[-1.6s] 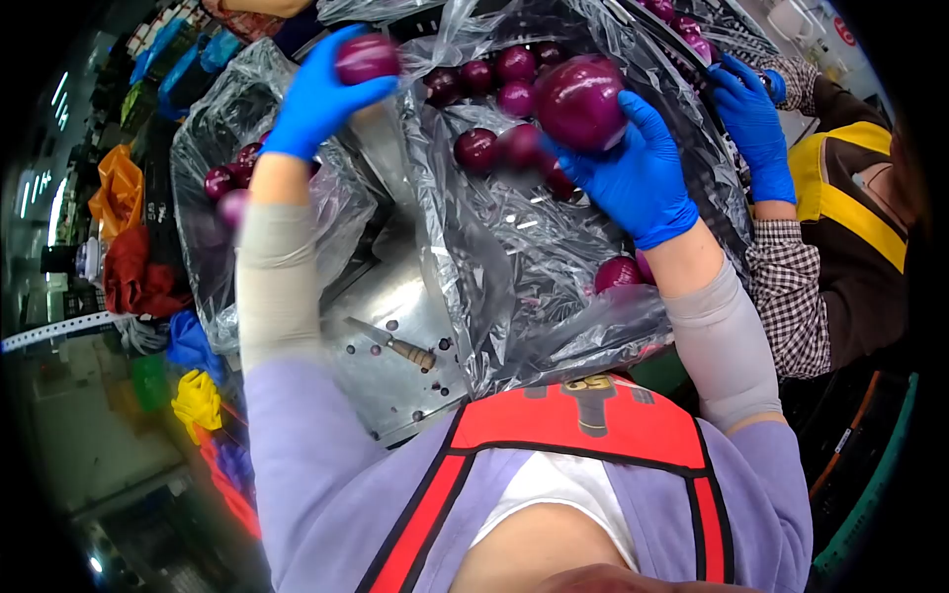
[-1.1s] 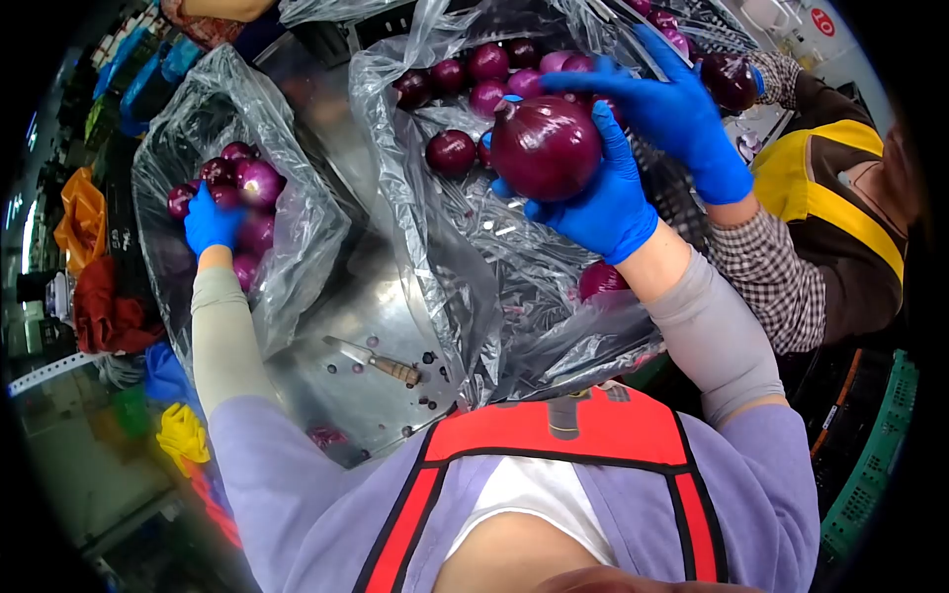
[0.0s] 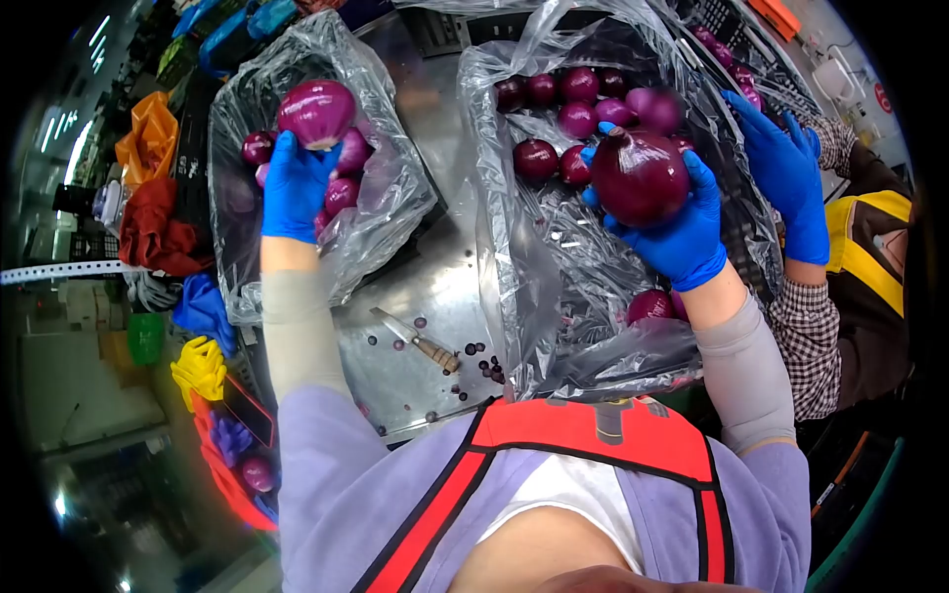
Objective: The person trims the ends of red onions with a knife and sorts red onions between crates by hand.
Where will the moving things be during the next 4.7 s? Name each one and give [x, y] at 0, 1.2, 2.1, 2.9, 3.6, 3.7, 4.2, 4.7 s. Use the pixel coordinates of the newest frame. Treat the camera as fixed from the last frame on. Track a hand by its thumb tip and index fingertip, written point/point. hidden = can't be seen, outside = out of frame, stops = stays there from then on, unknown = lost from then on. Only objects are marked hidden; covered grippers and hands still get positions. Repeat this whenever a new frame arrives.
bright purple onion: [317, 113] [420, 94] [632, 167] [640, 196] [334, 93] [287, 131] [287, 243] hidden
large dark red onion: [641, 178] [626, 190] [591, 240] [580, 180] [605, 204] [608, 197] [612, 192] [630, 194]
left hand: [293, 132]/[300, 109] [387, 112]/[464, 80] [618, 233]/[606, 103] [630, 251]/[613, 135] [357, 111]/[311, 84] [305, 138]/[260, 123] [295, 251]/[288, 242] [447, 195]/[430, 131]
right hand: [695, 152]/[618, 137] [679, 160]/[608, 137] [586, 253]/[579, 188] [587, 202]/[606, 135] [596, 222]/[610, 132] [606, 206]/[617, 128] [626, 179]/[609, 139] [687, 153]/[600, 141]

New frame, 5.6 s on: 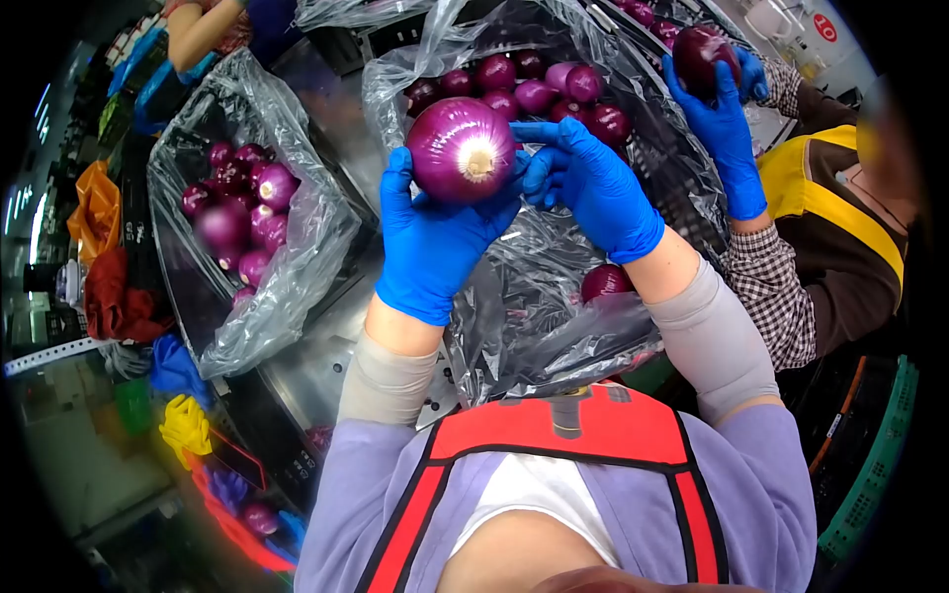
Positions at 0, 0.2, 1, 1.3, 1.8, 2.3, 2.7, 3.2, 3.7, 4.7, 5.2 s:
wooden-handled knife: hidden hidden hidden hidden hidden [371, 381] [379, 345] [310, 405] [316, 424] stops
large dark red onion: [461, 150] [471, 152] [520, 177] [491, 155] [454, 272] [238, 434] [268, 516] [269, 528] [277, 519] [283, 504] [288, 509]
left hand: [392, 151]/[473, 136] [400, 150]/[488, 139] [460, 155]/[537, 168] [482, 158]/[480, 143] [501, 350]/[415, 220] [225, 465]/[230, 405] [301, 544]/[223, 482] [319, 546]/[221, 503] [321, 548]/[229, 481] [334, 520]/[235, 477] [295, 552]/[251, 445]
right hand: [570, 116]/[509, 132] [549, 154]/[529, 109] [545, 148]/[532, 126] [521, 163]/[516, 104] [490, 209]/[427, 190] [384, 430]/[373, 401] [390, 373]/[378, 343] [338, 476]/[309, 450] [352, 489]/[309, 467] [340, 450]/[279, 460] [331, 441]/[282, 448]

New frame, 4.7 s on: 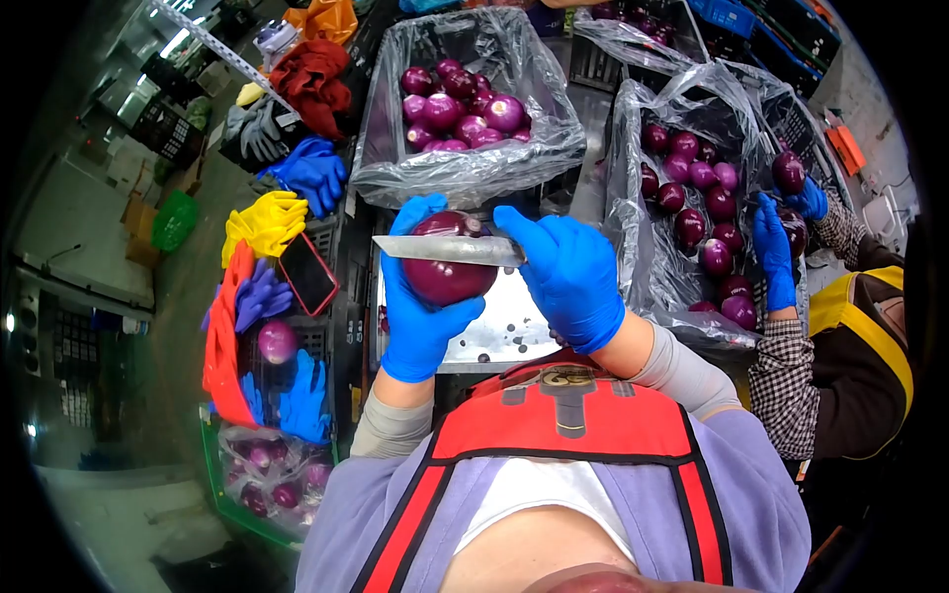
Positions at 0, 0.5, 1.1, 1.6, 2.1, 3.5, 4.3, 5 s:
wooden-handled knife: [482, 251] [488, 245] [473, 267] [491, 240] [507, 285] [522, 310] [545, 318] [545, 318]
large dark red onion: [449, 258] [454, 264] [447, 273] [440, 277] [423, 251] [426, 88] [460, 112] hidden
left hand: [491, 305]/[419, 205] [438, 297]/[453, 201] [361, 262]/[469, 220] [398, 238]/[461, 228] [392, 276]/[413, 197] [443, 95]/[410, 79] [472, 133]/[460, 98] [711, 205]/[705, 154]
right hand: [531, 257]/[504, 210] [537, 241]/[516, 203] [527, 252]/[495, 212] [537, 244]/[514, 198] [507, 316]/[504, 292] [532, 332]/[535, 288] [709, 237]/[697, 220] [691, 328]/[686, 292]

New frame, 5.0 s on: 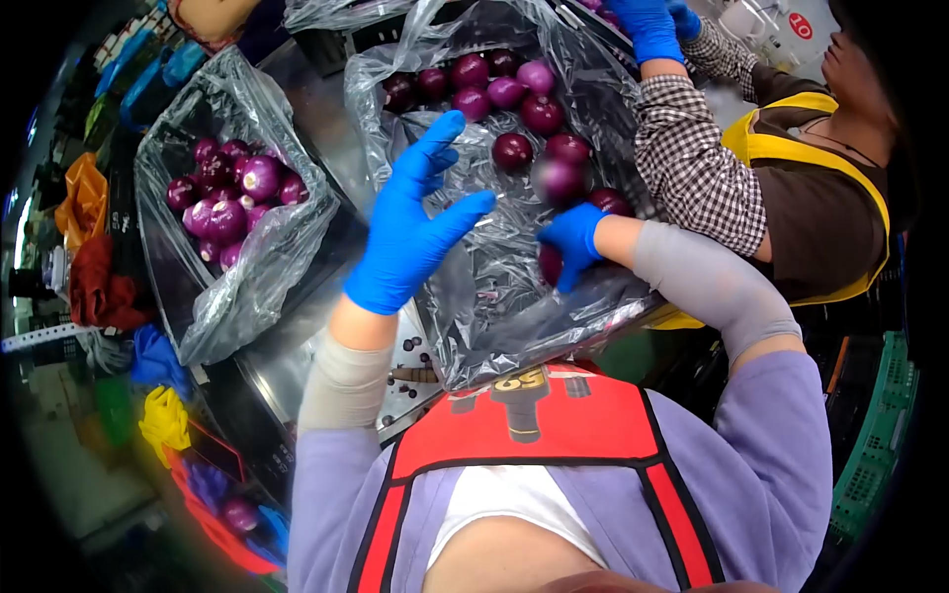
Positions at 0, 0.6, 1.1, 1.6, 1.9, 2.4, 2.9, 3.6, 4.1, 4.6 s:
large round red onion: [558, 262] [508, 177] [503, 184] [499, 145] [473, 169] [420, 195] [317, 200] [217, 164] hidden hidden
left hand: [492, 201]/[458, 124] [521, 224]/[466, 130] [525, 237]/[462, 131] [505, 205]/[415, 119] [485, 215]/[445, 138] [464, 249]/[367, 156] [370, 234]/[268, 179] [241, 163]/[195, 164] [184, 147]/[193, 143] [169, 147]/[215, 116]
right hand: [566, 290]/[545, 243] [521, 241]/[511, 122] [513, 179]/[501, 135] [519, 192]/[521, 90] [501, 232]/[499, 129] [492, 238]/[466, 155] [538, 337]/[518, 321] [575, 226]/[568, 202] [559, 196]/[549, 167] [559, 204]/[547, 155]

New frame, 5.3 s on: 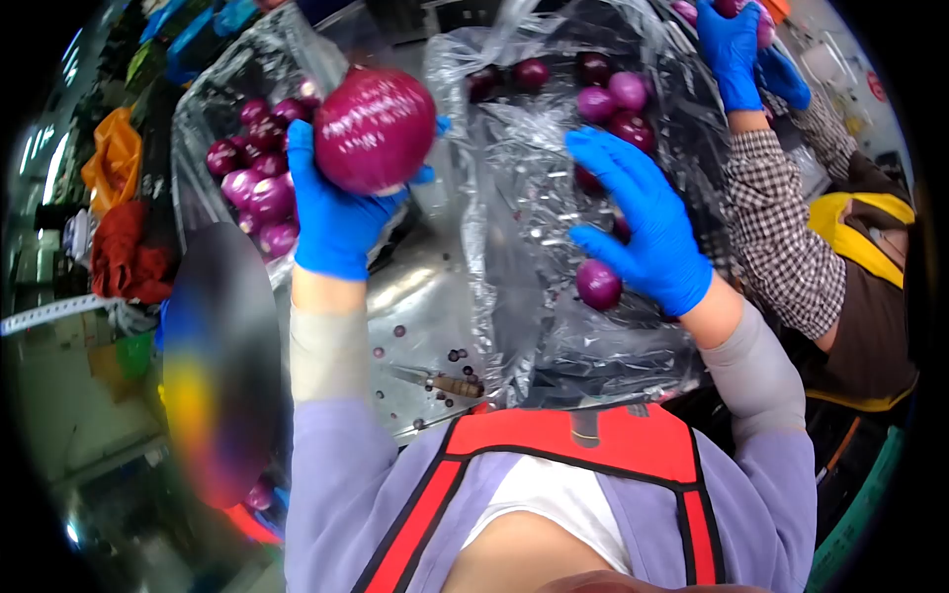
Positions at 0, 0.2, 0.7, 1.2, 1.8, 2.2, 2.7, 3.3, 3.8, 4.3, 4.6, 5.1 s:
glossy crimson onion: [374, 130] [535, 163] [581, 172] [635, 201] [343, 69] [262, 140] [267, 138] hidden hidden hidden hidden hidden
light purple onion: [599, 283] [599, 283] [599, 283] [599, 283] [596, 285] [589, 289] [603, 201] [605, 208] [729, 43] [769, 87] hidden hidden
left hand: [284, 122]/[377, 86] [463, 116]/[530, 123] [536, 139]/[563, 133] [628, 248]/[573, 124] [381, 86]/[302, 48] [289, 137]/[238, 121] [290, 129]/[240, 119] [588, 222]/[546, 117] [617, 194]/[607, 113] [589, 179]/[563, 103] [578, 171]/[552, 103] [539, 142]/[507, 102]
right hand: [577, 230]/[578, 146] [576, 293]/[575, 190] [637, 185]/[632, 121] [655, 148]/[590, 150] [600, 279]/[598, 249] [600, 321]/[585, 274] [613, 249]/[606, 160] [614, 262]/[603, 168] [745, 37]/[719, 29] [748, 91]/[752, 70] [763, 29]/[784, 22] [594, 199]/[592, 155]

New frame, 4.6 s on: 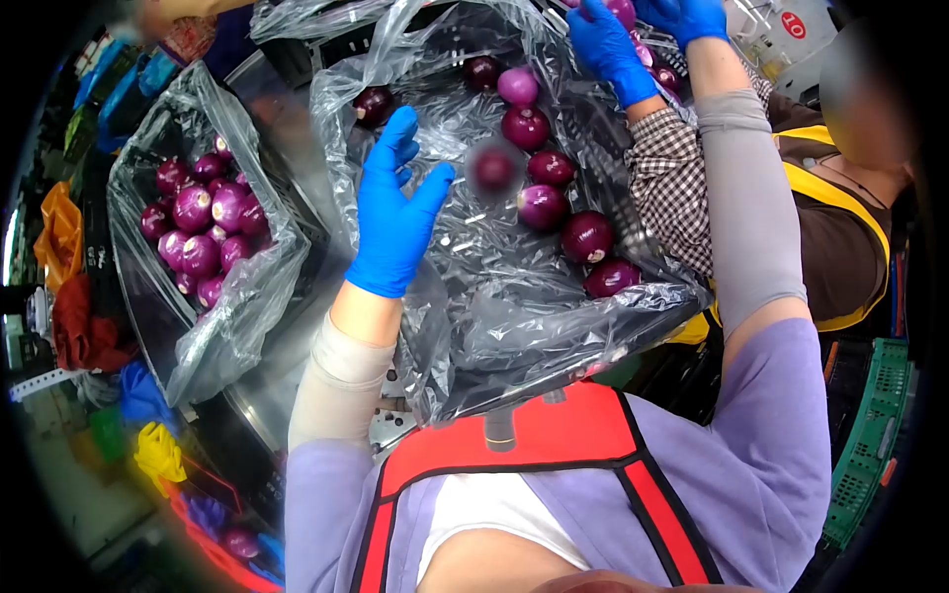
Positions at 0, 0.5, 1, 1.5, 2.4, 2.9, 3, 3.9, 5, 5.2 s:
pointed red onion: [494, 168] [490, 170] [428, 138] [408, 141] [411, 158] [384, 177] [365, 186] [319, 189] [250, 437] [239, 459]
purple onion with pale root end: [543, 206] [543, 206] [543, 206] hidden hidden [533, 205] [534, 205] [479, 167] [318, 448] [278, 497]
left hand: [446, 170]/[412, 113] [407, 153]/[376, 123] [459, 196]/[362, 101] [405, 160]/[379, 117] [462, 197]/[387, 112] [318, 191]/[386, 132] [285, 192]/[396, 133] [257, 220]/[339, 147] [230, 476]/[278, 369] [225, 492]/[254, 405]
right hand: outside [495, 196]/[487, 156] [467, 95]/[408, 130] [468, 107]/[416, 142] [478, 143]/[458, 140] [533, 210]/[521, 186] [532, 209]/[521, 187] [500, 121]/[468, 140] [365, 454]/[312, 347] [320, 498]/[265, 426]

